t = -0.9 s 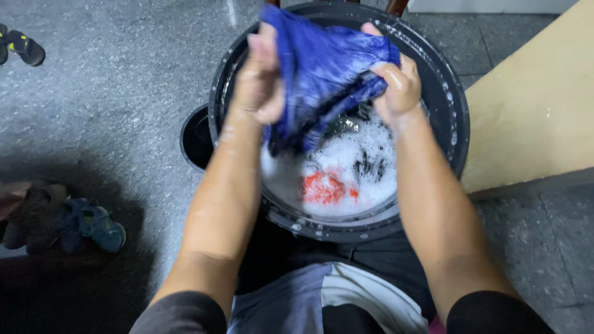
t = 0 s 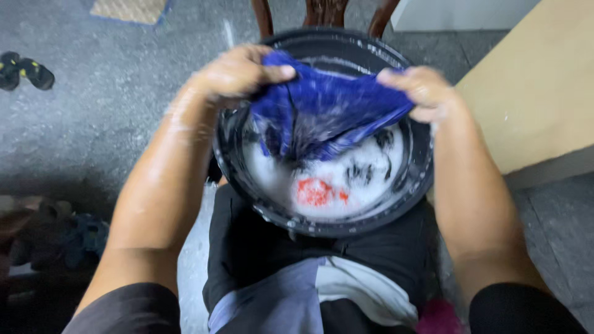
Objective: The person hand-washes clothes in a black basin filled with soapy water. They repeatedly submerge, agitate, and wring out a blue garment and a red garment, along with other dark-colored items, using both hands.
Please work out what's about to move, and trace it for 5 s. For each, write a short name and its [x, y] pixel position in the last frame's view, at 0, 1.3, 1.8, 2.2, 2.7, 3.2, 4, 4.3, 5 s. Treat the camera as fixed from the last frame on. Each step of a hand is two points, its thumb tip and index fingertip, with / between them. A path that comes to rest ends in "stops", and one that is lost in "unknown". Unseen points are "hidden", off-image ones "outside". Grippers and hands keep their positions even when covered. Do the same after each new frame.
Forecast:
blue garment: [325, 107] [331, 116] [330, 122] [340, 129] [365, 98] [329, 82] [369, 118] [334, 112] [326, 146]
left hand: [291, 70]/[295, 74] [283, 90]/[296, 97] [290, 90]/[321, 99] [331, 102]/[338, 109] [327, 104]/[330, 103] [301, 81]/[322, 77] [372, 139]/[362, 124] [308, 87]/[326, 92] [347, 128]/[345, 133]
right hand: [381, 71]/[377, 83] [401, 74]/[383, 89] [362, 119]/[357, 103] [356, 110]/[365, 100] [398, 93]/[397, 64] [336, 88]/[357, 72] [388, 97]/[360, 86] [361, 99]/[354, 90] [305, 185]/[306, 182]

